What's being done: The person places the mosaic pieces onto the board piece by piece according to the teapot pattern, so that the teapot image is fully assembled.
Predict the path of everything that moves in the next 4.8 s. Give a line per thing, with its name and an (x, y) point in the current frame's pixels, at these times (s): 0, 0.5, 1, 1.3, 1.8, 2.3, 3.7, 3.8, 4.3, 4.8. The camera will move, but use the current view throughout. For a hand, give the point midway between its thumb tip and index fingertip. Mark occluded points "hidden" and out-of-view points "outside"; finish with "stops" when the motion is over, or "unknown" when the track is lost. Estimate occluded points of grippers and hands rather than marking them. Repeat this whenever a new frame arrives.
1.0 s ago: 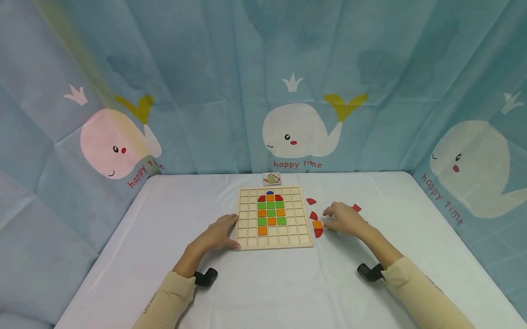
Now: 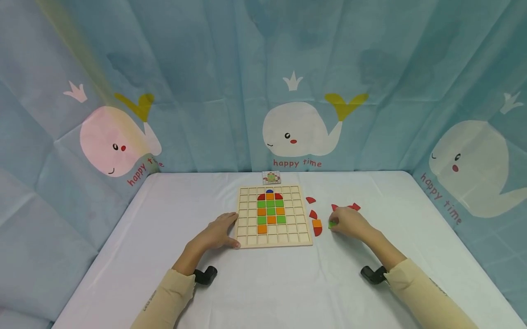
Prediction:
green square tile: (331, 225) (332, 225) (322, 220) (313, 219) (306, 217) (298, 218) (277, 223) (275, 224) (272, 226) (271, 228)
right hand: (326, 228) (326, 228) (315, 225) (306, 223) (300, 220) (292, 220) (266, 230) stops

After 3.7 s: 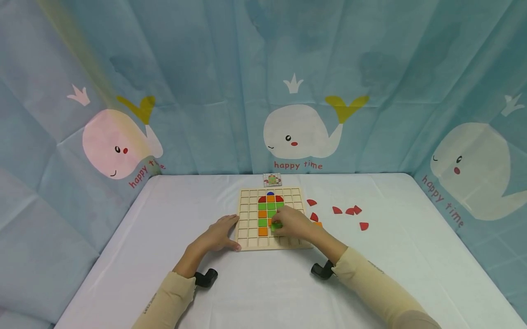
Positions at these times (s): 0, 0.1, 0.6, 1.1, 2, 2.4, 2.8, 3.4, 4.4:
right hand: (267, 232) (266, 233) (265, 234) (268, 232) (303, 223) (312, 226) (317, 226) (319, 229) (310, 227)

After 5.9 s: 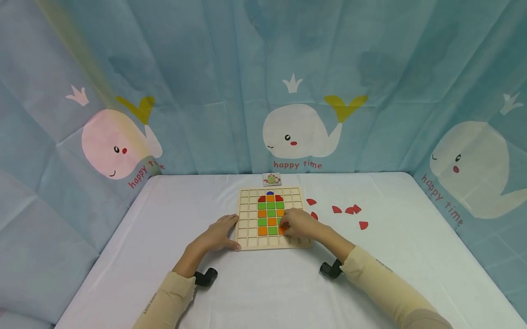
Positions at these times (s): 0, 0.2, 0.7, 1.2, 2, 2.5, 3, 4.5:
red quarter-circle tile: (311, 202) (311, 202) (311, 202) (309, 199) (310, 201) (310, 200) (297, 196) (243, 213)
right hand: (275, 234) (276, 233) (281, 221) (301, 204) (307, 204) (307, 204) (292, 199) (237, 216)

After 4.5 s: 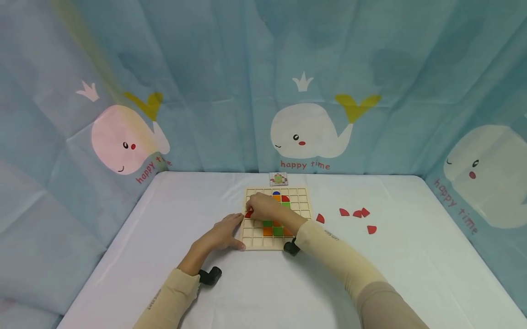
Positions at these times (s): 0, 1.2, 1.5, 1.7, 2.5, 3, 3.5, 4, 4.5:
right hand: (243, 216) (256, 210) (271, 206) (281, 205) (310, 218) stops

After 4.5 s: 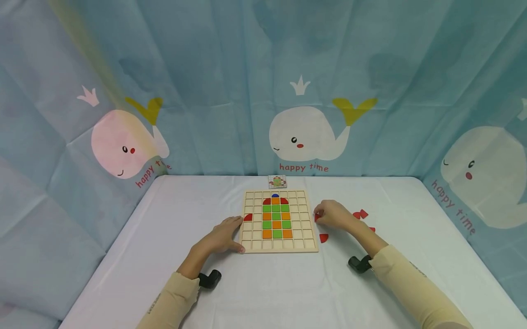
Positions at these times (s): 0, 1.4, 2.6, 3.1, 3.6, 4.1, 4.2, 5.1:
red quarter-circle tile: (318, 218) (296, 209) (267, 208) (257, 213) stops
right hand: (311, 220) (289, 212) (258, 213) (249, 218) (248, 219) (250, 219) (251, 217) (308, 209)

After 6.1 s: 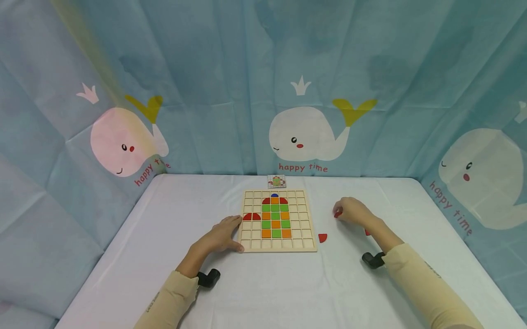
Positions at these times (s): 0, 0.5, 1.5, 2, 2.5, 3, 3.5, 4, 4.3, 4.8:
red quarter-circle tile: (338, 213) (337, 212) (337, 213) (338, 213) (332, 211) (321, 210) (310, 208) (293, 206) (281, 208) (264, 215)
right hand: (332, 218) (331, 217) (333, 218) (333, 217) (326, 215) (317, 213) (304, 211) (287, 209) (274, 212) (256, 221)

